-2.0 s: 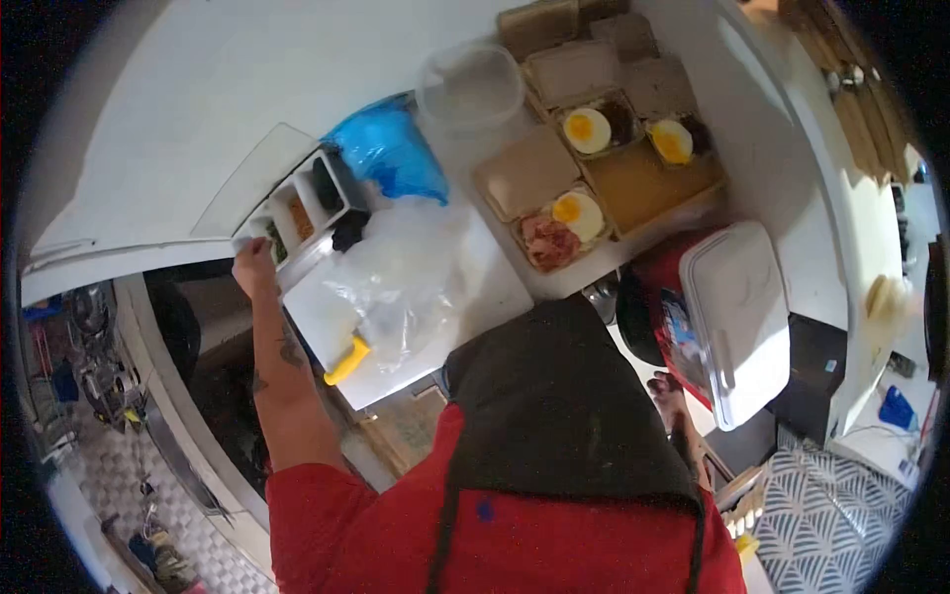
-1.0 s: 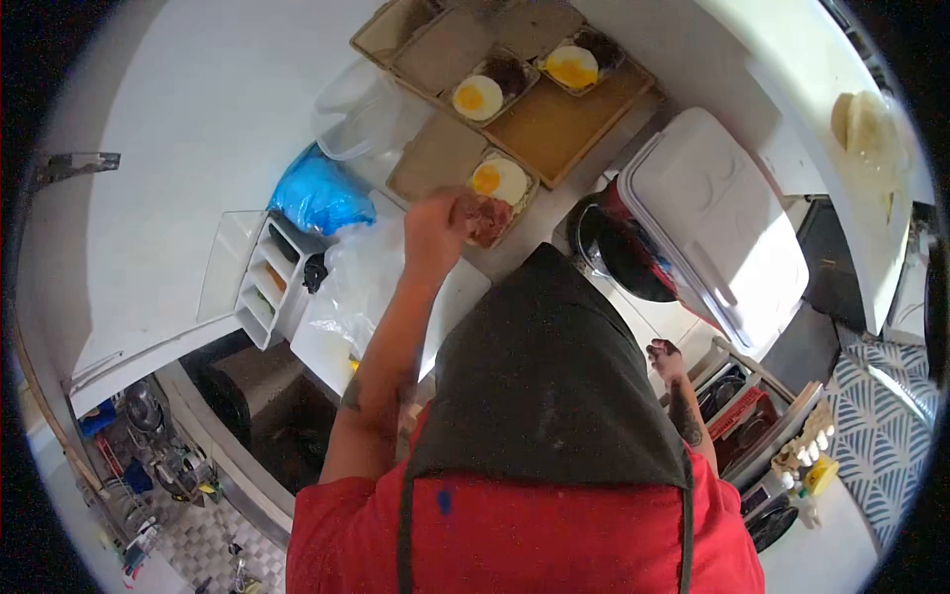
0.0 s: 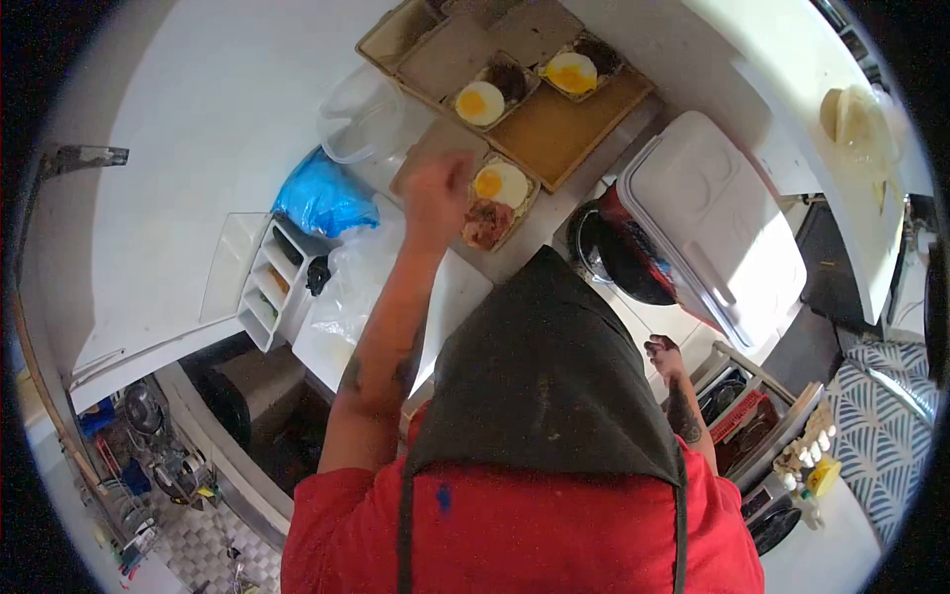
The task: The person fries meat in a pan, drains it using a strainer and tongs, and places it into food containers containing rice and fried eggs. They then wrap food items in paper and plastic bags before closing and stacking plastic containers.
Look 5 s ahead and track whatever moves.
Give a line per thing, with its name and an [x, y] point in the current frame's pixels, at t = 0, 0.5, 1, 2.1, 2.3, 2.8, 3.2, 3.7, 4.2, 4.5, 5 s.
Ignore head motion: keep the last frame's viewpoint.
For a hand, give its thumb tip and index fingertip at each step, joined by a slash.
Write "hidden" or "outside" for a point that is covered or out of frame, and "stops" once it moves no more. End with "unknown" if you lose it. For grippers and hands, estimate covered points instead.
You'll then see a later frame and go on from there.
brown paper takeout box with egg and meat: [482, 190] [482, 190] [482, 190] [482, 190] [478, 185] [507, 202] [503, 197] stops
left hand: [464, 169]/[464, 157] [444, 150]/[444, 135] [260, 216]/[257, 209] [348, 215]/[350, 185] [414, 187]/[408, 159] [500, 214]/[495, 195] [514, 219]/[508, 197] [517, 217]/[512, 190] [519, 215]/[514, 192] [525, 215]/[519, 195] [519, 220]/[517, 207]
right hand: [652, 342]/[647, 339] [645, 349]/[645, 339] [642, 341]/[640, 342] [562, 251]/[566, 248] [534, 223]/[529, 227] [528, 215]/[525, 216] stops

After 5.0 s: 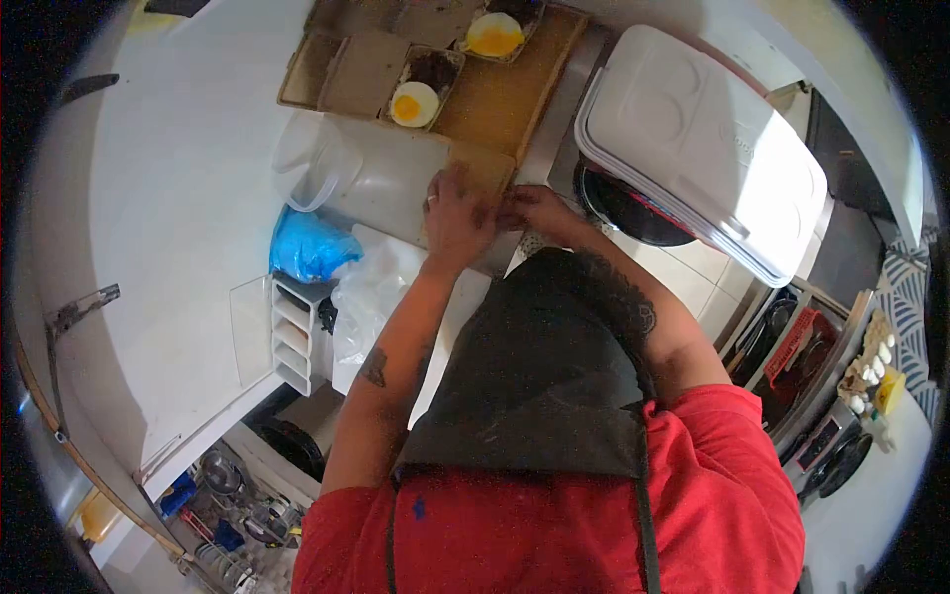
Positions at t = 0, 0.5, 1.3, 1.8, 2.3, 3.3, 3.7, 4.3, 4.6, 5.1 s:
brown paper takeout box with egg and meat: [475, 181] [458, 188] [464, 190] [464, 187] [466, 190] [474, 187] [475, 184] [469, 193] [464, 192] [443, 208]
left hand: [488, 209]/[482, 197] [472, 213]/[457, 191] [477, 219]/[465, 192] [482, 211]/[474, 190] [481, 211]/[464, 189] [490, 226]/[478, 198] [487, 228]/[477, 195] [484, 209]/[462, 181] [482, 202]/[459, 169] [415, 209]/[407, 193]
right hand: [503, 205]/[496, 204] [492, 208]/[494, 211] [493, 206]/[488, 208] [494, 212]/[492, 211] [494, 212]/[492, 214] [496, 209]/[493, 211] [499, 208]/[494, 205] [509, 221]/[505, 208] [507, 223]/[500, 210] [455, 222]/[453, 208]

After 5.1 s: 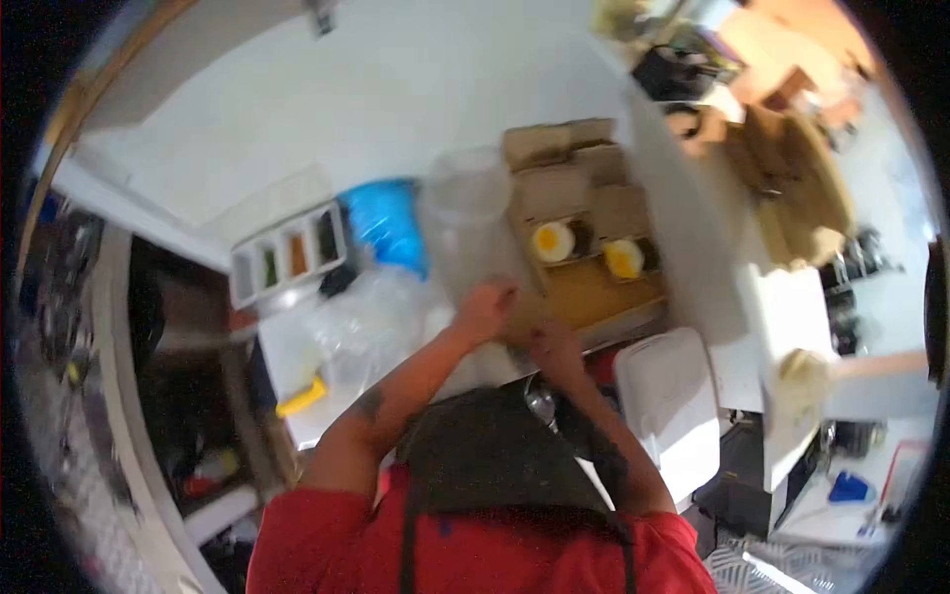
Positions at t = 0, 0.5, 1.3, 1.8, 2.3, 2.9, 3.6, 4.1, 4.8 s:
left hand: [514, 304]/[519, 290] [677, 38]/[654, 37] [628, 55]/[607, 43] [517, 320]/[522, 326] [503, 342]/[505, 352] [499, 341]/[500, 349] [500, 347]/[502, 351] [501, 340]/[504, 345] [491, 339]/[491, 349]
right hand: [531, 337]/[534, 329] [593, 331]/[596, 322] [607, 411]/[607, 407] [539, 377]/[553, 353] [512, 342]/[528, 314] [513, 342]/[527, 318] [513, 347]/[513, 334] [509, 343]/[519, 303] [511, 344]/[501, 330]

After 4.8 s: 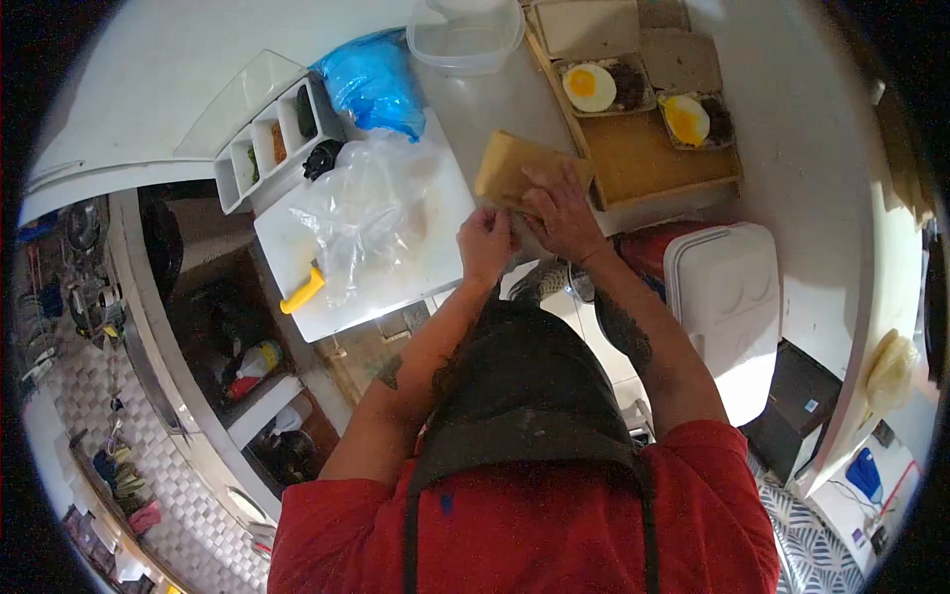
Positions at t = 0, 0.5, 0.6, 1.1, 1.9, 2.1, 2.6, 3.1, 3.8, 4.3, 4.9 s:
brown paper takeout box with egg and meat: [530, 172] [531, 172] [531, 173] [530, 171] [528, 163] [529, 163] [529, 159] [520, 159] [525, 177] [553, 177] [498, 243]
translucent plastic bag: [368, 208] [368, 208] [368, 208] [368, 208] [368, 208] [368, 208] [368, 208] [368, 208] [474, 294] [596, 314] [567, 248]
left hand: [504, 210]/[506, 222] [503, 212]/[506, 221] [503, 212]/[506, 220] [502, 215]/[503, 224] [494, 228]/[504, 235] [506, 222]/[511, 215] [488, 160]/[524, 153] [418, 245]/[410, 246] [380, 269]/[399, 219] [527, 193]/[583, 153] [437, 287]/[515, 160]
right hand: [531, 217]/[517, 198] [532, 221]/[511, 199] [530, 223]/[509, 203] [524, 217]/[512, 202] [520, 204]/[524, 199] [520, 205]/[523, 199] [515, 198]/[520, 189] [502, 201]/[496, 185] [557, 344]/[564, 322] [634, 379]/[668, 354] [605, 268]/[596, 251]

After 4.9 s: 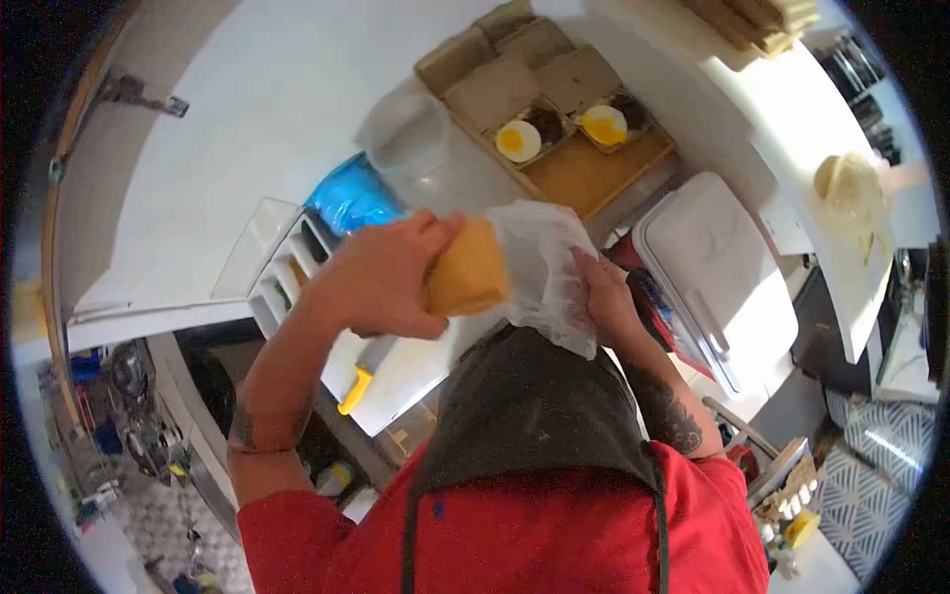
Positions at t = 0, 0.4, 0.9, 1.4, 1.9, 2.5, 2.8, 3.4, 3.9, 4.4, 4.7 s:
brown paper takeout box with egg and meat: [463, 269] [525, 205] [453, 240] [460, 307] [421, 350] [421, 350] [421, 350] [421, 350] [412, 304] [480, 216] [490, 222]
translucent plastic bag: [543, 270] [529, 183] [442, 259] [435, 310] [423, 326] [423, 335] [420, 339] [400, 325] [413, 304] [473, 214] [478, 224]
left hand: [437, 316]/[457, 215] [522, 232]/[521, 201] [470, 239]/[465, 221] [459, 295]/[451, 278] [410, 372]/[413, 338] unknown
right hand: [572, 269]/[565, 261] [555, 301]/[561, 265] [470, 411]/[447, 391] [457, 280]/[450, 274] [481, 284]/[466, 273] [490, 297]/[477, 283] [477, 312]/[464, 275] [431, 275]/[417, 259] [397, 262]/[375, 240] [499, 156]/[488, 129] [521, 211]/[517, 175]

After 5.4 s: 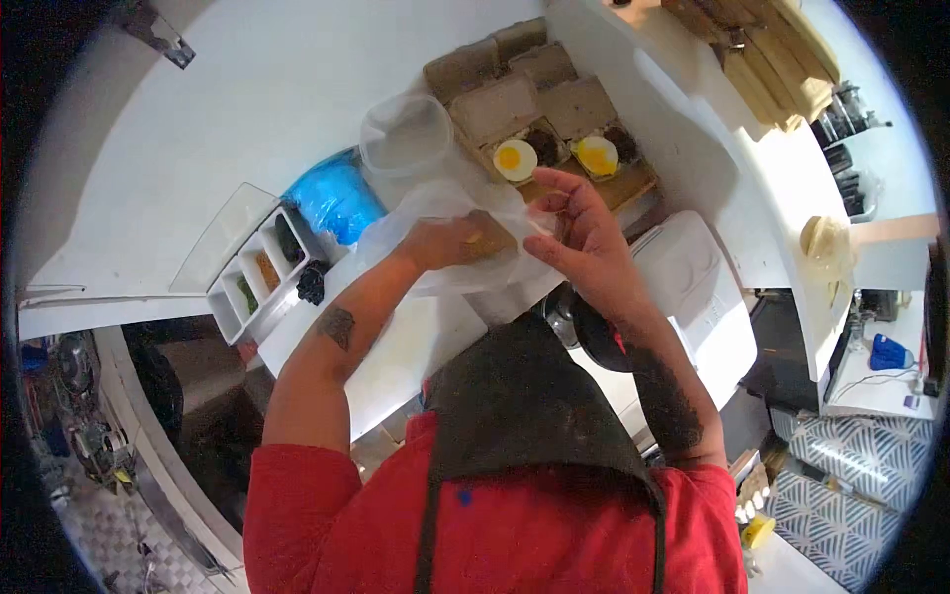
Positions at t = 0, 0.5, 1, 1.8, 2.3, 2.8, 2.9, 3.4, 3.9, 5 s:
translucent plastic bag: [453, 242] [485, 233] [485, 238] [484, 247] [484, 247] [484, 247] [484, 247] [484, 247] [484, 247] [476, 237]
white plastic cutlery container: hidden hidden hidden hidden hidden hidden hidden [358, 567] [370, 436] [459, 412]
translucent white container lid: hidden hidden hidden hidden hidden hidden hidden [351, 580] [368, 440] [431, 419]
left hand: [488, 256]/[473, 232] [506, 227]/[508, 217] [537, 324]/[543, 305] unknown
right hand: [531, 240]/[539, 179] [572, 214]/[591, 155] [904, 402]/[906, 405] unknown

